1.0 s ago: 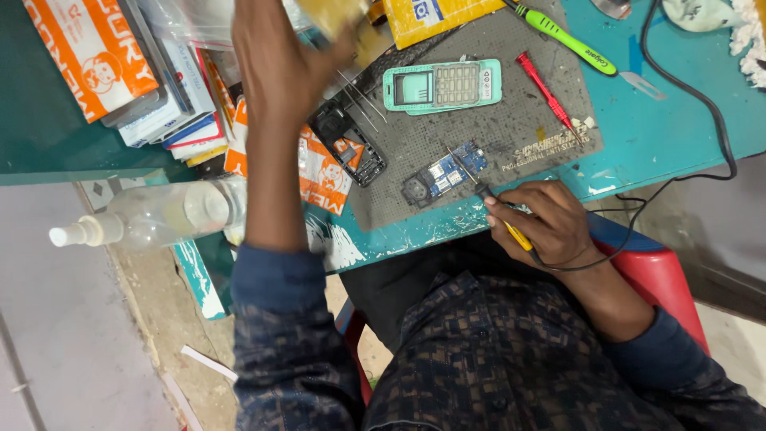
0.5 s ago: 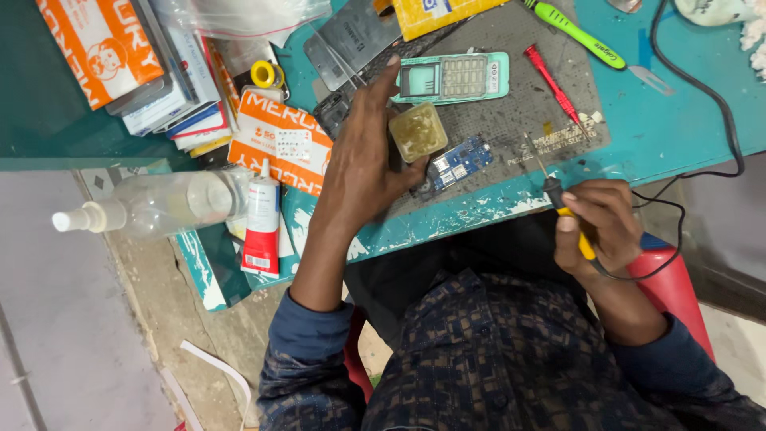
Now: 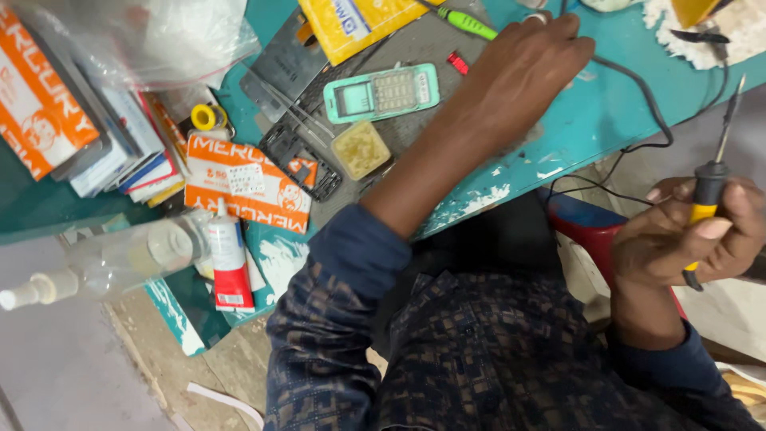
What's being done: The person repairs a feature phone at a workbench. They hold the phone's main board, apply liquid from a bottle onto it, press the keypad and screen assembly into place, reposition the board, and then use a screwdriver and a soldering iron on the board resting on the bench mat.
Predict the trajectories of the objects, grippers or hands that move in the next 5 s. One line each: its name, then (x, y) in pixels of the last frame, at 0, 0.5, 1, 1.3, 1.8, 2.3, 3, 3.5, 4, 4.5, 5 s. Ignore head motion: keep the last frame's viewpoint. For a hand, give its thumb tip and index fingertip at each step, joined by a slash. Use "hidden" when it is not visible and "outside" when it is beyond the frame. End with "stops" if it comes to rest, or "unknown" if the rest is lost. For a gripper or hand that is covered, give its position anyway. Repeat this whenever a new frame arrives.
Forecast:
yellow-handled soldering iron: (707, 192) (713, 183) (724, 166) (733, 126) (457, 127) (434, 100) (423, 106) (513, 201) (478, 198) (499, 208) (485, 209)
thin metal blade: hidden hidden hidden hidden hidden (398, 128) (386, 138) (473, 190) (443, 172) (463, 179) (454, 183)
left hand: (562, 76)/(566, 59) (601, 49)/(589, 53) (624, 58)/(622, 54) (575, 55)/(583, 32) (404, 170)/(318, 104) (392, 169)/(302, 113) (391, 165)/(300, 116) (410, 210)/(373, 183) (408, 211)/(367, 186) (409, 212)/(361, 189) (408, 211)/(358, 190)
right hand: (716, 227)/(735, 193) (726, 221)/(735, 187) (748, 195)/(756, 161) (765, 166)/(718, 114) (427, 164)/(448, 156) (400, 128)/(413, 118) (390, 133)/(402, 116) (480, 191)/(499, 219) (462, 194)/(470, 217) (481, 201)/(488, 225) (475, 204)/(481, 228)

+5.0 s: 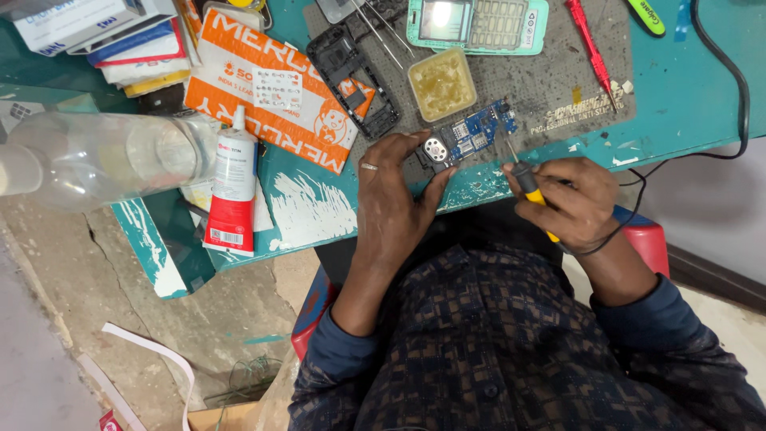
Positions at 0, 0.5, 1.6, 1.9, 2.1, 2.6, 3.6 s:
yellow-handled soldering iron: (528, 186) (524, 178) (653, 82) (672, 86) (652, 126) (527, 192) (516, 190)
small square tub of yellow flux: (442, 85) (442, 85) (442, 85) (440, 84) (438, 75) (425, 62) (425, 62)
thin metal blade: (502, 151) (498, 142) (620, 40) (616, 56) stops
black phone back housing: (353, 83) (353, 83) (353, 83) (348, 63) (336, 57) (341, 61) (341, 61)
left hand: (453, 171)/(414, 134) (452, 171)/(413, 134) (453, 171)/(412, 135) (457, 139)/(420, 91) (443, 102)/(416, 43) (461, 173)/(435, 133) (459, 171)/(431, 133)
right hand: (515, 178)/(521, 204) (516, 192)/(514, 195) (613, 84)/(625, 118) (598, 111)/(629, 102) (622, 161)/(618, 130) (526, 201)/(543, 188) (518, 199)/(524, 191)

